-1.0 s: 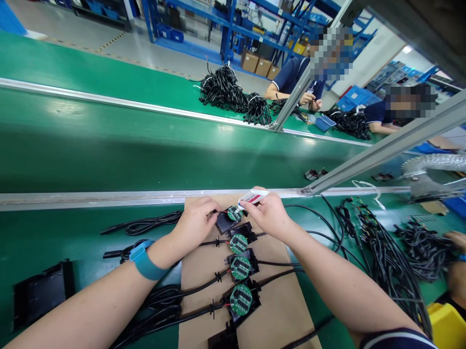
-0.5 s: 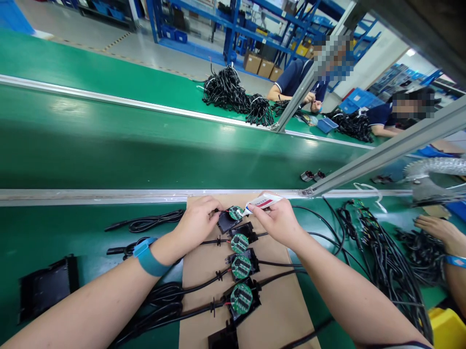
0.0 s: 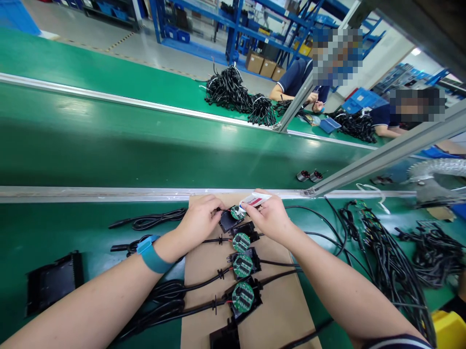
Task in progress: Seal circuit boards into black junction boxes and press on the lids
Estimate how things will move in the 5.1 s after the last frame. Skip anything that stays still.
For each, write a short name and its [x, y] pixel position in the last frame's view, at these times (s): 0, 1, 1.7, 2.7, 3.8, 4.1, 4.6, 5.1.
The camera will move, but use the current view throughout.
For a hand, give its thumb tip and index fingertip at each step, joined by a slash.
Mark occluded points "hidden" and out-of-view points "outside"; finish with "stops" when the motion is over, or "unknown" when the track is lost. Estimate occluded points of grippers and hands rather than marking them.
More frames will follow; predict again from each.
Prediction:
white sealant tube: [255, 200] [250, 195] [301, 206] [259, 240] [271, 247] [256, 239] [249, 233] [254, 241]
round green circuit board: [242, 242] [242, 242] [242, 242] [242, 241] [243, 238] [242, 233] stops
left hand: [219, 211]/[224, 213] [219, 211]/[225, 212] [225, 206]/[229, 207] [223, 241]/[226, 240] [226, 231]/[226, 235] stops
right hand: [243, 203]/[250, 214] [239, 198]/[246, 209] [281, 207]/[278, 214] [247, 241]/[247, 248] [256, 245]/[254, 252] [243, 239]/[244, 246] [238, 234]/[241, 242] [244, 241]/[246, 247]

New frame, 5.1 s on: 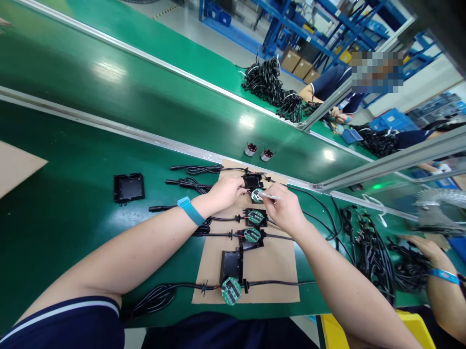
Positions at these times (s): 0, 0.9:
white sealant tube: [271, 197] [291, 199]
right hand: [263, 195]/[263, 201] [278, 198]/[279, 207]

